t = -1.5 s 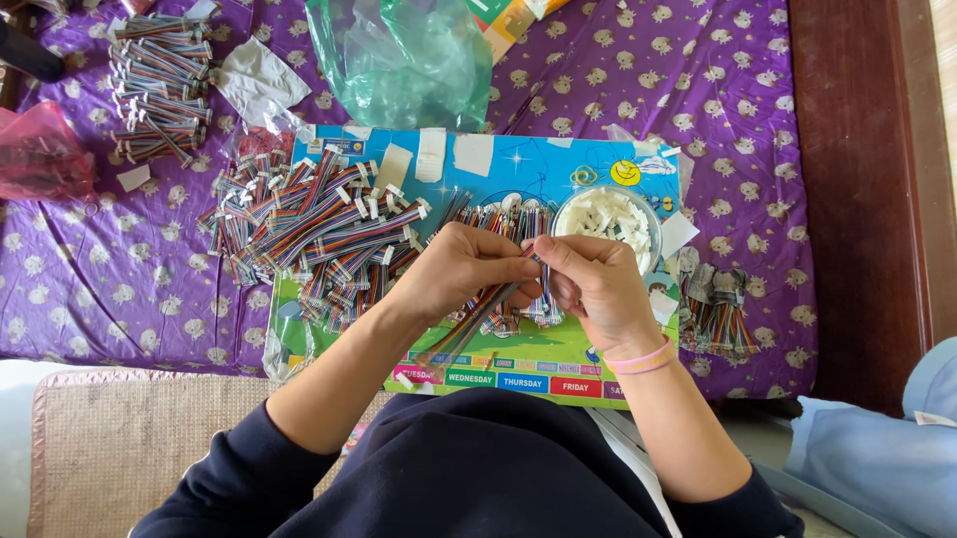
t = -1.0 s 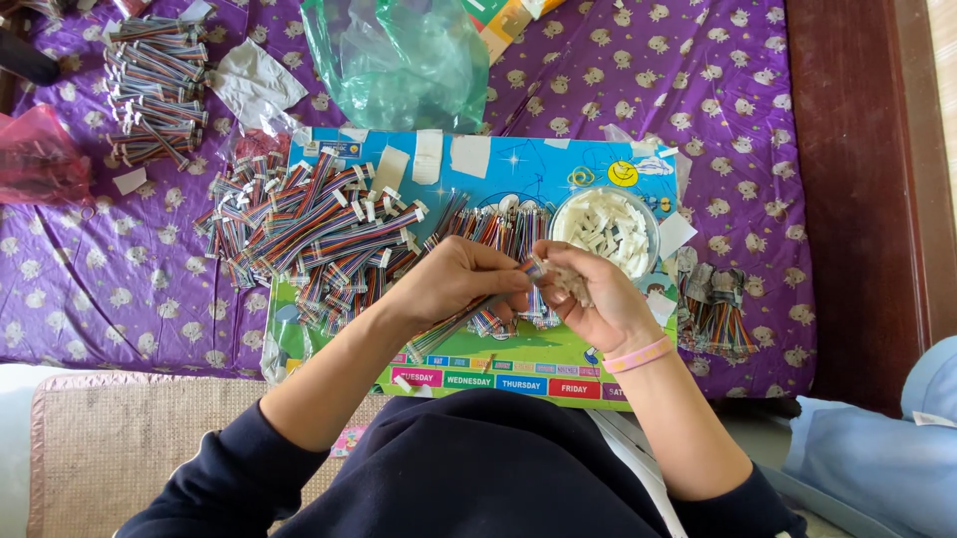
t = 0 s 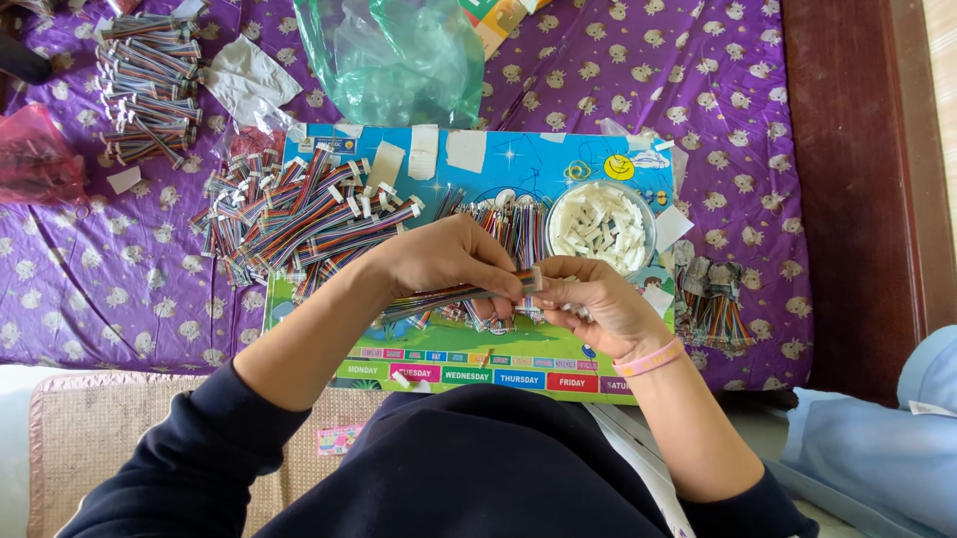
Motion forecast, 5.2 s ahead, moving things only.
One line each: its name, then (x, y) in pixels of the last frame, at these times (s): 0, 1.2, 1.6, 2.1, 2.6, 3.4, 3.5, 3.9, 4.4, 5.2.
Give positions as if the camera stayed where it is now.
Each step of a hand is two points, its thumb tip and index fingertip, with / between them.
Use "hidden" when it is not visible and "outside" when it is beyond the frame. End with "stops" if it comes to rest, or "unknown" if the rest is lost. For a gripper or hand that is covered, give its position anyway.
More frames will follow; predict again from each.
multicolored ribbon cable: (449, 296) (451, 291) (450, 292) (449, 293) (448, 294) (448, 299) (447, 302) (442, 309) (443, 312) (484, 284)
left hand: (522, 289)/(524, 293) (516, 300)/(517, 302) (517, 298)/(519, 302) (515, 298)/(518, 302) (514, 297)/(517, 299) (514, 306)/(519, 307) (512, 303)/(516, 306) (513, 299)/(516, 307) (513, 299)/(521, 313) (488, 267)/(482, 289)
right hand: (540, 285)/(531, 277) (548, 284)/(534, 269) (549, 285)/(535, 272) (546, 282)/(537, 271) (541, 286)/(533, 275) (535, 297)/(530, 289) (535, 296)/(529, 288) (532, 292)/(530, 284) (526, 299)/(521, 290) (517, 277)/(514, 278)

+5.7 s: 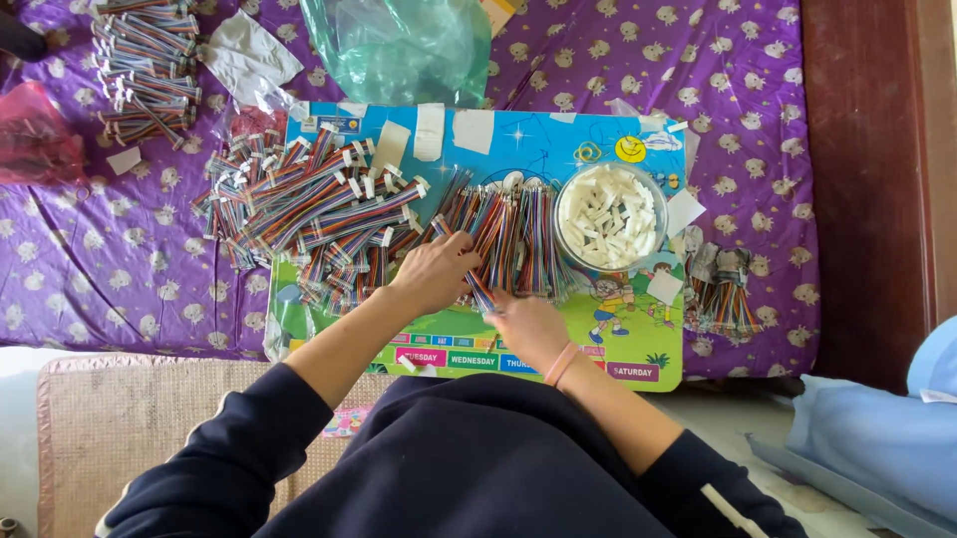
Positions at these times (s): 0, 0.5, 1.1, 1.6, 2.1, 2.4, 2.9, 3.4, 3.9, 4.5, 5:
multicolored ribbon cable: (468, 272) (496, 250) (514, 188) (499, 214) (504, 289) (501, 291) (485, 292) (484, 275) (462, 287) (473, 298) (466, 301)
handful of white plastic connectors: hidden hidden hidden hidden hidden hidden hidden hidden (572, 269) (565, 281) (567, 301)
left hand: (466, 288)/(475, 267) (481, 250)/(472, 263) (532, 241)/(529, 264) (495, 129)/(514, 140) (545, 247)/(542, 255) (531, 249)/(525, 256) (547, 245)/(550, 254) (534, 234)/(537, 240) (523, 246)/(528, 256) (526, 269)/(528, 278) (524, 297)/(529, 301)
right hand: (487, 311)/(494, 295) (521, 281)/(517, 296) (519, 269)/(518, 278) (517, 296)/(514, 310) (556, 209)/(538, 225) (548, 216)/(528, 230) (551, 213)/(537, 215) (555, 219)/(540, 232) (580, 220)/(535, 216) (546, 255)/(529, 242) (531, 268)/(520, 265)

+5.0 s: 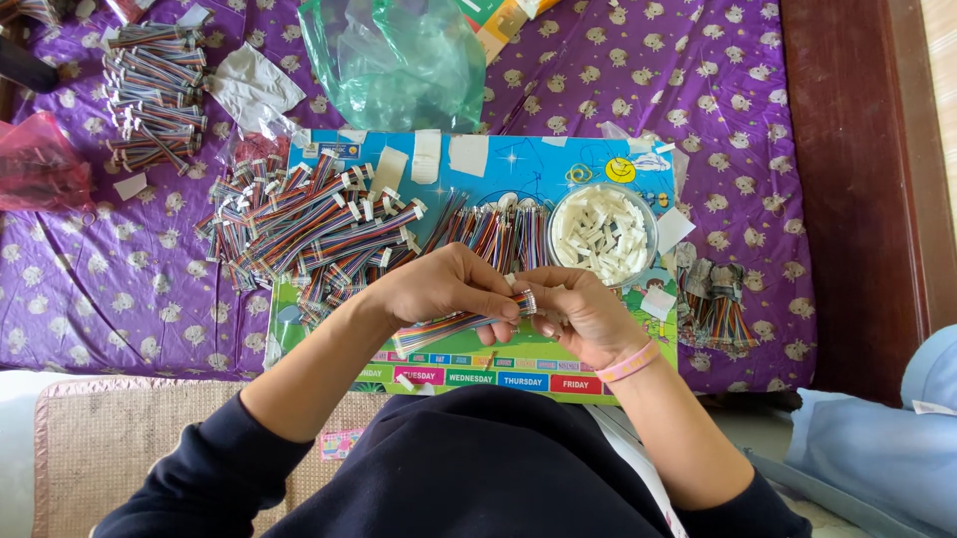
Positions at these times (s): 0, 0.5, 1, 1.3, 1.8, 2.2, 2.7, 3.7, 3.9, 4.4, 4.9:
multicolored ribbon cable: (461, 321) (446, 315) (442, 306) (439, 307) (438, 310) (443, 316) (444, 317) (443, 322) (450, 319) (456, 314) (497, 274)
handful of white plastic connectors: (559, 320) (580, 318) (584, 319) (584, 322) hidden hidden hidden hidden hidden hidden hidden
left hand: (516, 316)/(522, 320) (506, 308)/(512, 314) (507, 306)/(511, 308) (507, 304)/(511, 308) (505, 310)/(510, 311) (506, 311)/(510, 314) (509, 311)/(513, 319) (506, 308)/(513, 324) (511, 299)/(520, 320) (505, 296)/(509, 321) (510, 279)/(503, 299)

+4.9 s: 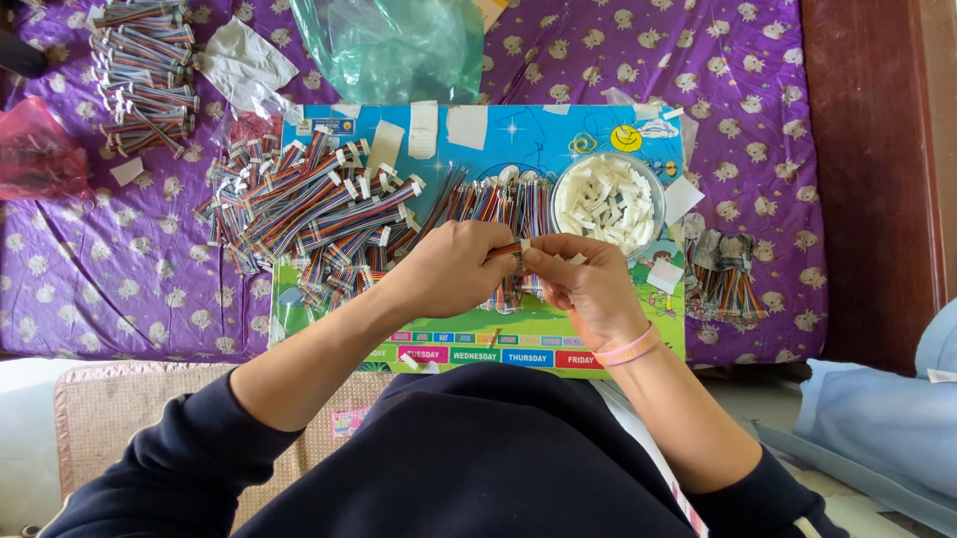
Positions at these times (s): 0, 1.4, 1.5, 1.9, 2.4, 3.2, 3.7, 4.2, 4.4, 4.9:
multicolored ribbon cable: (496, 251) (355, 217) stops
multicolored ribbon cable: hidden (534, 223) (532, 217) (513, 181) (495, 184) (499, 276) (489, 287) (484, 291) (481, 291) (477, 286)
left hand: (510, 255)/(503, 276) (509, 279)/(500, 267) (503, 279)/(507, 278) (521, 255)/(531, 277) (515, 235)/(526, 242) (536, 205)/(539, 225) (535, 242)/(531, 251) (531, 242)/(526, 252) stops
right hand: (527, 257)/(525, 252) (506, 280)/(513, 309) (511, 277)/(524, 310) (510, 268)/(509, 297) (504, 283)/(516, 309) (549, 230)/(537, 256) (533, 206)/(522, 224) (531, 203)/(524, 234) (531, 202)/(534, 243) (541, 197)/(532, 249)

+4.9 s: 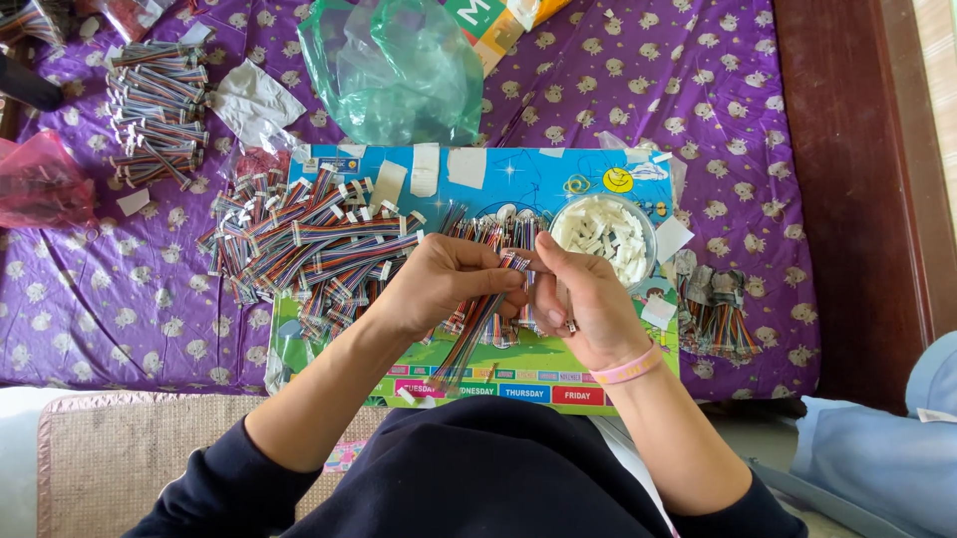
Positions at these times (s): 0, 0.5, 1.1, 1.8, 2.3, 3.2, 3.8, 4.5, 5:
multicolored ribbon cable: (476, 324) (476, 316) (472, 322) (464, 338) (459, 331) (440, 324) (439, 327) stops
left hand: (522, 279)/(519, 287) (523, 271)/(523, 281) (521, 280)/(523, 288) (515, 309)/(521, 313) (516, 322)/(520, 324) (507, 320)/(512, 321) (506, 322)/(512, 324) stops
right hand: (538, 240)/(529, 288) (534, 238)/(545, 291) (533, 244)/(551, 308) (533, 288)/(519, 273) (521, 293)/(506, 282) (537, 303)/(522, 287) (535, 308)/(523, 290) (533, 316)/(523, 303) (526, 315)/(523, 307)

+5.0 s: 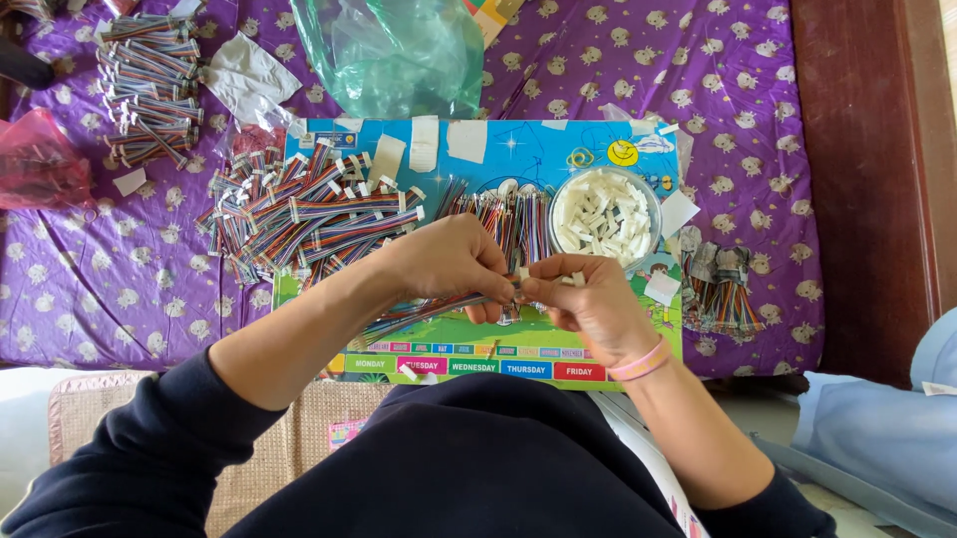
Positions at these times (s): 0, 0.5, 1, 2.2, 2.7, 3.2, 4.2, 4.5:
multicolored ribbon cable: (438, 306) (442, 315) (499, 270) (366, 221) stops
multicolored ribbon cable: hidden hidden hidden hidden (515, 295) (525, 205) (500, 227) (496, 296)
left hand: (511, 299)/(511, 305) (497, 305)/(500, 325) (506, 274)/(492, 294) (483, 278)/(455, 284) (513, 270)/(509, 291) (532, 261)/(525, 280) (493, 171)/(509, 180) (533, 218)/(539, 232)
right hand: (527, 290)/(525, 282) (515, 298)/(510, 291) (523, 277)/(524, 269) (565, 233)/(547, 253) (528, 291)/(515, 305) (529, 288)/(515, 299) (525, 304)/(521, 323) (550, 253)/(545, 290)

